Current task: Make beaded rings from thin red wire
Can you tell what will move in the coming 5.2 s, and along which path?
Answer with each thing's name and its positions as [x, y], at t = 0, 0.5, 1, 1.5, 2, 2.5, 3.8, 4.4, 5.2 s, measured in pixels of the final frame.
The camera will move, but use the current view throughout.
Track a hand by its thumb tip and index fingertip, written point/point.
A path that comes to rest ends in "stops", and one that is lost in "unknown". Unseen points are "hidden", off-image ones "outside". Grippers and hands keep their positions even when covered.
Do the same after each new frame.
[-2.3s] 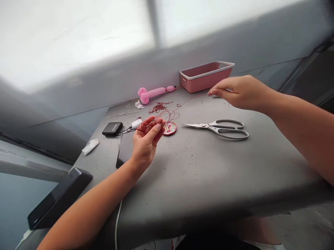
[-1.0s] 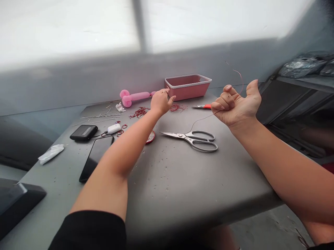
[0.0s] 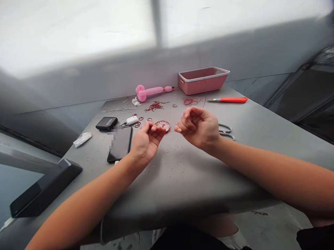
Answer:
length of thin red wire: [171, 130] [174, 115] [174, 114] [177, 116] [176, 114] [177, 118] [180, 130] [180, 121] [164, 130]
left hand: [151, 122]/[151, 124] [127, 117]/[122, 125] [121, 116]/[115, 123] [120, 115]/[113, 121] [116, 114]/[110, 120] [116, 113]/[110, 120] [183, 152]/[189, 155] [176, 136]/[180, 141] [145, 113]/[148, 118]
right hand: [190, 107]/[193, 119] [221, 90]/[218, 92] [224, 83]/[216, 92] [217, 86]/[223, 92] [220, 84]/[216, 86] [215, 88]/[216, 91] [185, 151]/[179, 160] [182, 145]/[179, 154] [181, 155]/[180, 162]

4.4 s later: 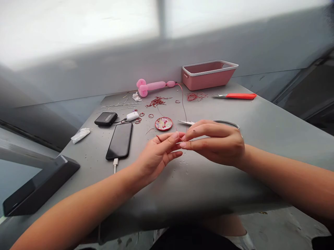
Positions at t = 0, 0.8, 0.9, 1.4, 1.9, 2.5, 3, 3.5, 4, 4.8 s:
length of thin red wire: [185, 117] [167, 127] [163, 121] [169, 105] [171, 110] [176, 107] [175, 107] [177, 110] [159, 100] [180, 127]
left hand: [180, 133]/[184, 139] [146, 108]/[149, 113] [136, 105]/[138, 107] [133, 104]/[135, 106] [141, 105]/[142, 107] [148, 110]/[145, 113] [149, 110]/[145, 112] [155, 114]/[150, 116] [153, 111]/[149, 113] [168, 132]/[176, 139]
right hand: [187, 144]/[184, 154] [185, 155]/[184, 162] [186, 153]/[184, 161] [193, 124]/[192, 124] [204, 96]/[209, 96] [215, 84]/[220, 86] [205, 94]/[210, 95] [210, 89]/[214, 93] [207, 103]/[207, 99] [186, 125]/[192, 125]

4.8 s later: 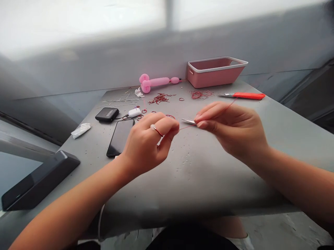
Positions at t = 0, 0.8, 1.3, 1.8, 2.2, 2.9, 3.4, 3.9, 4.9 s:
length of thin red wire: [187, 126] [165, 105] [165, 95] [157, 92] [158, 96] [170, 98] [172, 97] [171, 96] [147, 145]
gray-handled scissors: [192, 123] [208, 125] [213, 126] [211, 112] [212, 117] [206, 132] [206, 134] [206, 136] [231, 117]
left hand: [173, 131]/[182, 139] [169, 116]/[165, 115] [164, 118]/[169, 105] [157, 113]/[163, 91] [160, 116]/[165, 90] [170, 128]/[177, 105] [170, 130]/[178, 107] [168, 130]/[177, 105] [149, 110]/[151, 90]

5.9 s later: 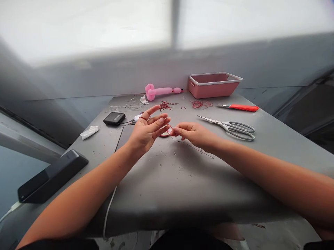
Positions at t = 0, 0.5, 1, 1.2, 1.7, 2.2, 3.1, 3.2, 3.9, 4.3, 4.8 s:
length of thin red wire: [176, 138] [182, 133] [171, 147] [171, 148] [174, 155] [176, 156] [173, 159] [162, 155] [182, 157] [173, 159] [175, 159]
left hand: [166, 120]/[159, 108] [167, 122]/[163, 116] [173, 127]/[171, 129] [175, 131]/[172, 131] [181, 135]/[180, 142] [180, 134]/[180, 140] [181, 135]/[181, 140] [179, 133]/[178, 137] [185, 138]/[178, 143] [185, 139]/[177, 144] [182, 136]/[176, 139]
right hand: [170, 129]/[172, 138] [173, 128]/[178, 135] [169, 143]/[174, 151] [173, 133]/[178, 146] [175, 130]/[177, 135] [177, 127]/[175, 128] [177, 129]/[178, 132] [178, 128]/[179, 132] [177, 130]/[177, 132] [176, 131]/[174, 130] [177, 129]/[176, 132]

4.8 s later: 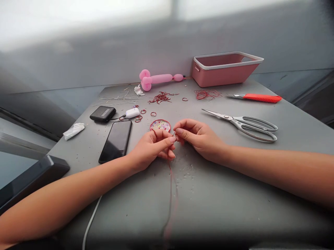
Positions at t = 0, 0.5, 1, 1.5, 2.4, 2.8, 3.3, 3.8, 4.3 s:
length of thin red wire: [171, 170] [156, 174] [155, 174] [147, 172] [148, 166] [148, 159] [145, 159] stops
small red dish of beads: [160, 126] [160, 126] [160, 126] [160, 126] [164, 133] [166, 135] [170, 134] [168, 136] [168, 136]
left hand: [180, 139]/[173, 142] [175, 136]/[167, 139] [176, 136]/[167, 138] [178, 140]/[170, 142] [163, 127]/[158, 131] [151, 119]/[151, 121] [152, 120]/[151, 122] [147, 117]/[146, 120] [146, 115]/[144, 120]
right hand: [174, 130]/[174, 132] [175, 128]/[176, 136] [174, 129]/[175, 137] [174, 133]/[176, 138] [167, 141]/[162, 113] [172, 143]/[166, 119] [173, 142]/[168, 120] [159, 137]/[159, 142] [163, 105]/[163, 107]

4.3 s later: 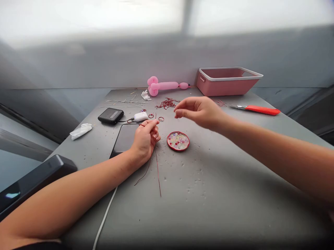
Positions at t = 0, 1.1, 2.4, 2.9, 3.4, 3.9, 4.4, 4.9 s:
clump of red wire scraps: [168, 103] [168, 103] [174, 104] [171, 104] [167, 104] [171, 105] stops
right hand: [176, 111]/[176, 112] [165, 105]/[173, 97] [176, 91]/[178, 93] unknown

